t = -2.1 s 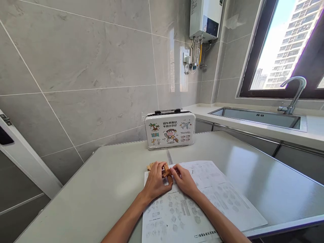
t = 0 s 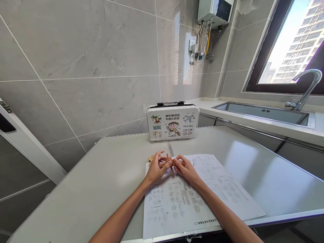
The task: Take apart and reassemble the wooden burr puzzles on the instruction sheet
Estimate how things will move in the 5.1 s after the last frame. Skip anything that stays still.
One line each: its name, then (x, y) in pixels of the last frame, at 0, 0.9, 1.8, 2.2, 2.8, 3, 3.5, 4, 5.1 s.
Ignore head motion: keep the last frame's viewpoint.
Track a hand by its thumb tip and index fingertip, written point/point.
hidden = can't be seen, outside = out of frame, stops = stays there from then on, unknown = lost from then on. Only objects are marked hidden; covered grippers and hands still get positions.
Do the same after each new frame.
flat wooden piece with slot: (170, 161) (178, 156) (176, 156) (173, 159) (179, 160) (181, 160) (180, 158) (182, 158) (178, 163)
flat notched wooden piece: (166, 161) (172, 156) (171, 157) (171, 158) (173, 160) (173, 160) (172, 158) (173, 159) (172, 162)
flat notched wooden piece: (163, 164) (169, 166) (165, 163) (166, 167) stops
left hand: (170, 162)/(166, 152) (173, 172)/(171, 162) (171, 164)/(171, 159) (167, 156)/(166, 162) (168, 158)/(167, 165) (168, 158)/(167, 165) (167, 156)/(166, 164) (167, 156)/(166, 164) (172, 167)/(173, 164)
right hand: (174, 159)/(176, 165) (183, 151)/(184, 158) (182, 152)/(181, 159) (179, 154)/(173, 157) (181, 154)/(175, 157) (181, 153)/(176, 157) (181, 157)/(175, 155) (183, 156)/(178, 155) (178, 162)/(178, 156)

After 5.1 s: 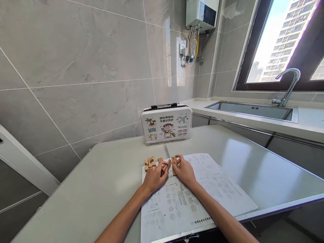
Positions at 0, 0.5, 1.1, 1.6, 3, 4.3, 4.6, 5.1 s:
flat wooden piece with slot: (174, 165) (174, 166) (174, 165) (173, 167) (168, 170) stops
flat notched wooden piece: (168, 164) (168, 166) (169, 167) (168, 171) (161, 169) stops
left hand: (168, 170)/(169, 166) (168, 172)/(168, 170) (173, 176)/(171, 172) (173, 177)/(172, 167) (147, 156)/(147, 156) (148, 155)/(147, 156) (147, 155)/(147, 156) (142, 154)/(144, 155)
right hand: (174, 164)/(174, 158) (174, 165)/(174, 161) (176, 166)/(176, 161) (175, 166)/(174, 161) (172, 169)/(169, 166) stops

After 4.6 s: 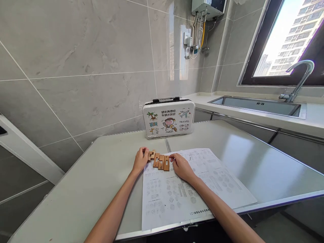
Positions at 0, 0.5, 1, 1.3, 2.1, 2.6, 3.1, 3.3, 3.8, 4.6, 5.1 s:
six-piece wooden burr puzzle: (151, 155) (150, 156) (150, 156) (151, 155) (151, 155) (146, 155) (146, 154) (149, 153) (167, 162) (166, 166) (170, 159)
left hand: (148, 149)/(148, 150) (143, 147)/(145, 149) (143, 147)/(145, 149) (149, 149)/(148, 148) (156, 155)/(154, 150) (152, 153)/(148, 150) (155, 154)/(148, 150) (158, 154)/(152, 148) (176, 171)/(172, 158) (175, 170)/(173, 155) (173, 164)/(170, 150)
right hand: (175, 161)/(170, 160) (175, 161)/(170, 159) (174, 161)/(170, 159) (174, 161)/(170, 159) (173, 160)/(170, 160) (173, 160)/(170, 160) (173, 160)/(170, 160) (171, 159)/(168, 159) (165, 166)/(167, 172) (166, 164)/(169, 171) (172, 156)/(170, 159)

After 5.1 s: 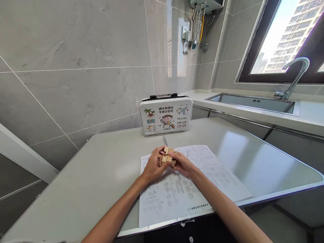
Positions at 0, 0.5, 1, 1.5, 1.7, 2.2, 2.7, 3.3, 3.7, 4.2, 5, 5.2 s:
six-piece wooden burr puzzle: (168, 156) (168, 154) (169, 153) (170, 153) (170, 153) (171, 150) (170, 149) (169, 150) (167, 151) (167, 152) (164, 156) (163, 155)
left hand: (171, 161)/(167, 148) (168, 156)/(161, 143) (169, 157)/(162, 146) (155, 145)/(161, 143) (158, 147)/(161, 143) (161, 150)/(161, 144) (162, 150)/(164, 148) (163, 153)/(164, 148) (164, 154)/(164, 146) (168, 157)/(166, 148) (169, 160)/(167, 161) (169, 160)/(168, 160)
right hand: (169, 153)/(167, 157) (172, 147)/(170, 152) (172, 148)/(173, 154) (177, 142)/(169, 148) (176, 144)/(168, 147) (178, 142)/(177, 149) (173, 147)/(174, 150) (172, 147)/(170, 151) (173, 146)/(172, 151) (172, 146)/(173, 154) (166, 154)/(178, 158) (166, 154)/(175, 160)

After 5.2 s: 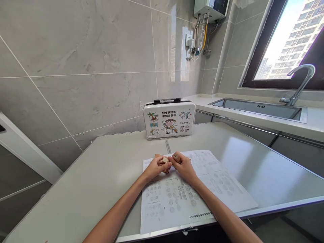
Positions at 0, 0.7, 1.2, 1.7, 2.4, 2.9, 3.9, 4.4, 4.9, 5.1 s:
left hand: (172, 164)/(171, 164) (170, 160)/(165, 154) (171, 163)/(166, 154) (171, 163)/(166, 154) (168, 158)/(163, 151) (168, 158)/(162, 149) (175, 166)/(168, 153) (176, 169)/(170, 154) (176, 169)/(170, 154) (176, 171)/(172, 156)
right hand: (169, 158)/(178, 164) (170, 156)/(171, 159) (170, 157)/(172, 158) (171, 156)/(170, 158) (178, 149)/(173, 155) (178, 150)/(176, 151) (174, 155)/(172, 151) (173, 156)/(170, 151) (173, 157)/(171, 150) (171, 159)/(169, 151)

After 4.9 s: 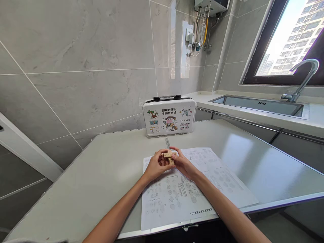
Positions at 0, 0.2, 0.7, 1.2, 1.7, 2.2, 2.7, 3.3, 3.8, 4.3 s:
six-piece wooden burr puzzle: (168, 157) (168, 157) (166, 155) (167, 156) (181, 145) (193, 147) (199, 149) stops
flat wooden piece with slot: hidden hidden hidden hidden (167, 162) (166, 162) (173, 165) (172, 167) stops
flat notched wooden piece: hidden hidden hidden hidden (162, 161) (162, 164) (168, 163) (166, 166) (168, 162) (168, 163)
flat notched wooden piece: hidden hidden hidden hidden hidden hidden (165, 164) (164, 158) stops
left hand: (175, 167)/(170, 152) (176, 168)/(171, 153) (172, 162)/(167, 150) (174, 164)/(169, 150) (170, 164)/(166, 153) (173, 170)/(168, 154) (173, 166)/(171, 155) (161, 156)/(158, 160) (171, 165)/(164, 166) (171, 166)/(163, 170)
right hand: (173, 155)/(170, 148) (171, 157)/(169, 149) (172, 151)/(171, 153) (172, 151)/(175, 161) (184, 146)/(183, 148) (190, 147)/(190, 147) (197, 146)/(195, 150) (173, 156)/(173, 158) (176, 157)/(175, 156) (174, 158)/(176, 159)

